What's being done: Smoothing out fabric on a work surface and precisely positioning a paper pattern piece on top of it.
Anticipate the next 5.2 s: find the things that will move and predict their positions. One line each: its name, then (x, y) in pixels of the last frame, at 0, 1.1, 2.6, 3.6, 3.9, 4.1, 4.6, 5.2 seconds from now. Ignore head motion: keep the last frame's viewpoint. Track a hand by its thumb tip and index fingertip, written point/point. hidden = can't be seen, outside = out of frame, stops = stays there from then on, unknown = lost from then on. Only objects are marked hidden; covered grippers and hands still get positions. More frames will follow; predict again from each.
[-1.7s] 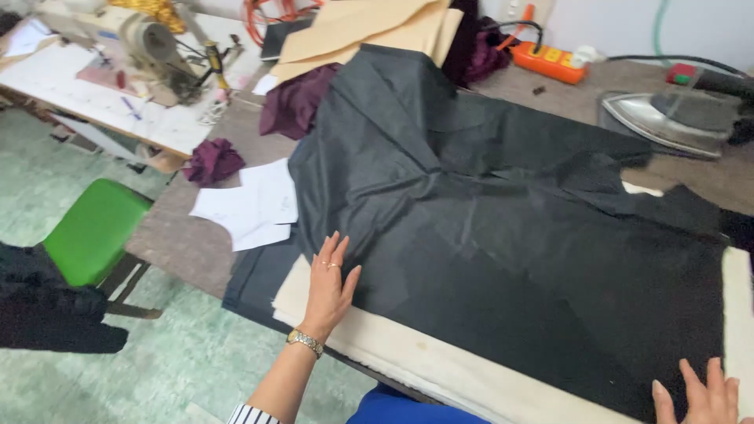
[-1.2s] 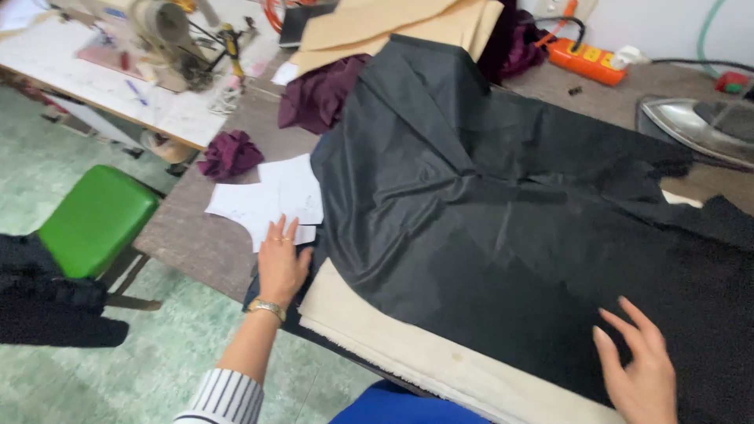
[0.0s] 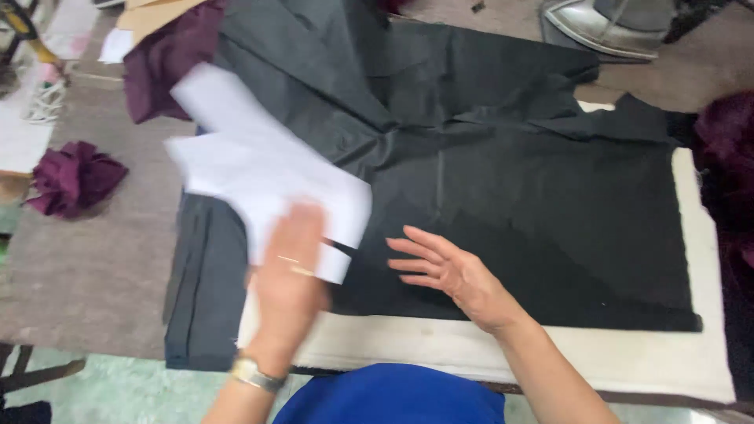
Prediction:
white paper pattern piece: (269, 177) (506, 261) (704, 216) (660, 209) (534, 232) (488, 248) (481, 251) (482, 252)
left hand: (308, 247)/(318, 213) (392, 275)/(408, 255) (406, 275)/(417, 250) (322, 242)/(323, 216) (339, 250)/(340, 226) (347, 256)/(352, 232) (364, 257)/(373, 237) (363, 258)/(373, 240)
right hand: (445, 286)/(403, 231) (543, 267)/(549, 258) (713, 263)/(707, 250) (675, 252)/(667, 245) (576, 257)/(572, 250) (536, 257)/(533, 247) (529, 258)/(527, 249) (520, 256)/(533, 249)

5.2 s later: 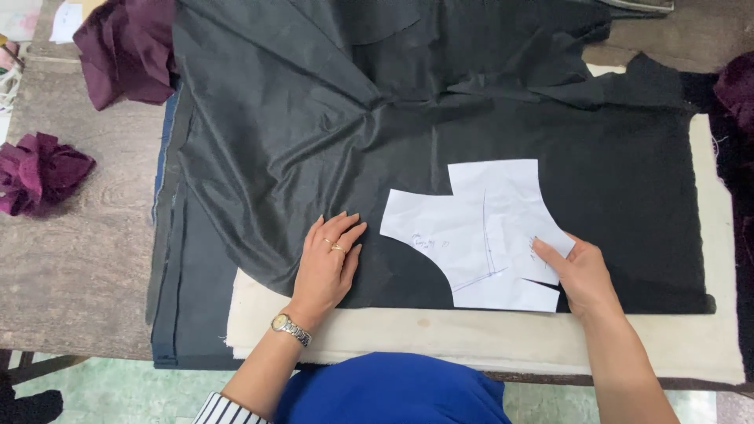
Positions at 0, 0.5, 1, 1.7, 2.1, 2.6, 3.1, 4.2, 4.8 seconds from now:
white paper pattern piece: (483, 236) (485, 237) (575, 120) (572, 113) (572, 113) (587, 109) (513, 247) (480, 244) (477, 242)
left hand: (356, 247)/(365, 227) (356, 246)/(364, 227) (366, 221)/(354, 216) (368, 225)/(356, 215) (353, 234)/(345, 224) (342, 241)/(340, 234) (338, 246)/(340, 236) (384, 261)/(391, 237) (382, 261)/(389, 237)
right hand: (524, 240)/(538, 230) (531, 242)/(541, 234) (627, 180)/(621, 182) (614, 233)/(617, 236) (618, 153)/(639, 155) (630, 125)/(633, 118) (556, 233)/(543, 217) (539, 251)/(540, 251) (540, 253)/(540, 256)

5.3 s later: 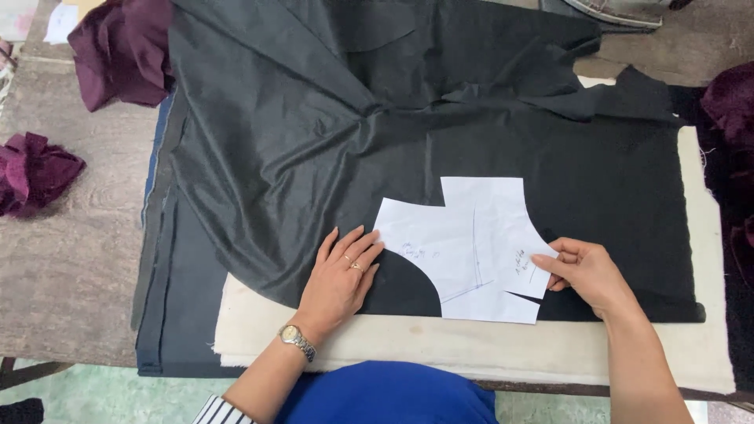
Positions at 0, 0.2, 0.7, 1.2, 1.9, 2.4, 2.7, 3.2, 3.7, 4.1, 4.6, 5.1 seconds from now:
left hand: (376, 265)/(382, 244) (362, 256)/(372, 242) (336, 250)/(355, 234) (379, 263)/(390, 241) (391, 237)/(413, 213) (387, 252)/(412, 212) (384, 254)/(411, 216) (382, 252)/(410, 219) (389, 245)/(413, 214) stops

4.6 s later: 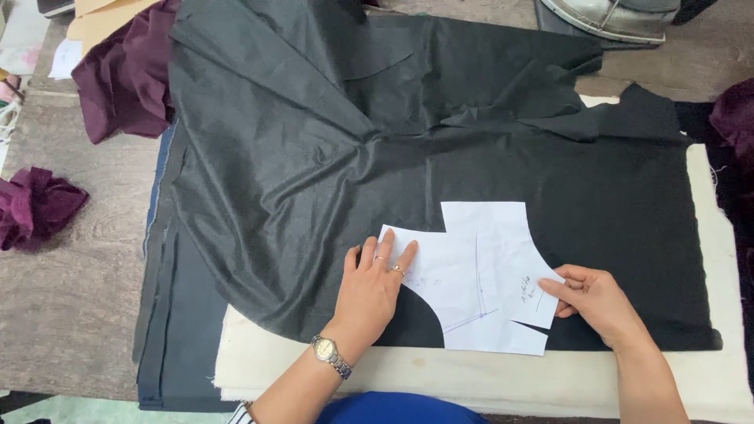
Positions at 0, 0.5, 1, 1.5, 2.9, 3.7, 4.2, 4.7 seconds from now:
white paper pattern piece: (476, 276) (476, 276) (476, 275) (486, 263) (619, 149) stops
left hand: (387, 276)/(412, 243) (386, 276)/(411, 245) (392, 272)/(399, 239) (379, 258)/(382, 227) (385, 229)/(378, 224) (381, 231)/(378, 227) (384, 222)/(380, 226) (382, 201)/(378, 196)
right hand: (541, 282)/(534, 286) (542, 283)/(535, 287) (543, 284)/(535, 283) (557, 280)/(548, 281) (572, 270)/(578, 253) (552, 267)/(551, 256) (557, 267)/(558, 269) (549, 242)/(550, 233)

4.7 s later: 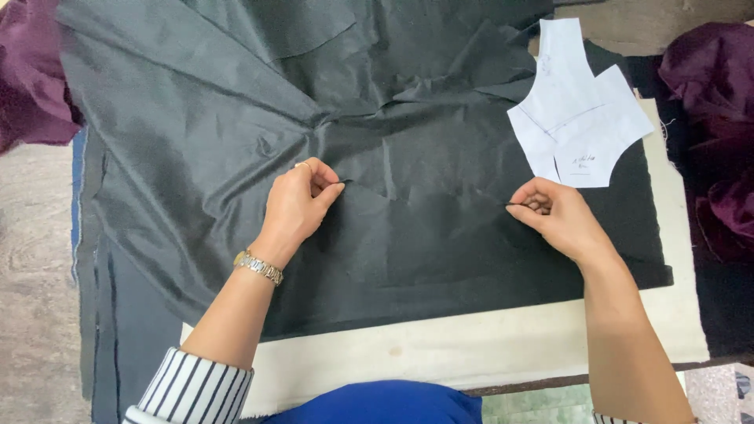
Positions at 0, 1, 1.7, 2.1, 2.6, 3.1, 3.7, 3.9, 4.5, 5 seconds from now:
left hand: (337, 190)/(333, 186) (335, 191)/(332, 180) (329, 186)/(322, 169) (306, 244)/(297, 232) (336, 198)/(321, 184) (311, 196)/(306, 173) (322, 265)/(326, 244) (312, 257)/(322, 248) (422, 285)/(420, 236) (424, 289)/(422, 238)
right hand: (512, 214)/(513, 204) (501, 212)/(502, 191) (499, 186)/(490, 169) (500, 248)/(506, 213) (473, 249)/(479, 214) (469, 249)/(474, 216) (470, 253)/(473, 220) (469, 254)/(472, 221) (422, 268)/(426, 231) (483, 270)/(494, 231)

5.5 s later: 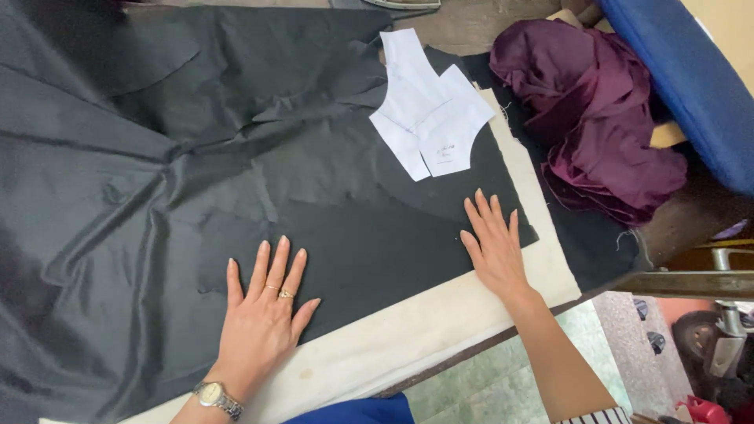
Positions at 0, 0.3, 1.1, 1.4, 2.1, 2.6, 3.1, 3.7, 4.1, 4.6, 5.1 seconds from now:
large black fabric sheet: (242, 180) (242, 180) (242, 180) (242, 180) (284, 185) (311, 179) (275, 189) (246, 196) stops
left hand: (317, 303)/(303, 251) (319, 301)/(307, 250) (461, 268)/(468, 250) (490, 258)/(500, 245) (497, 257)/(508, 239) (501, 259)/(516, 239) (504, 258)/(519, 242) (503, 259)/(519, 241) (480, 249)/(490, 227) (442, 270)/(431, 225) (518, 226)/(513, 216)
right hand: (465, 233)/(467, 200) (509, 214)/(513, 187) (526, 236)/(527, 226) (531, 238)/(528, 231) (536, 235)/(534, 222) (556, 228)/(550, 215) (539, 243)/(534, 237) (550, 218)/(549, 208) (521, 232)/(514, 205) (500, 262)/(492, 229) (563, 223)/(552, 220)

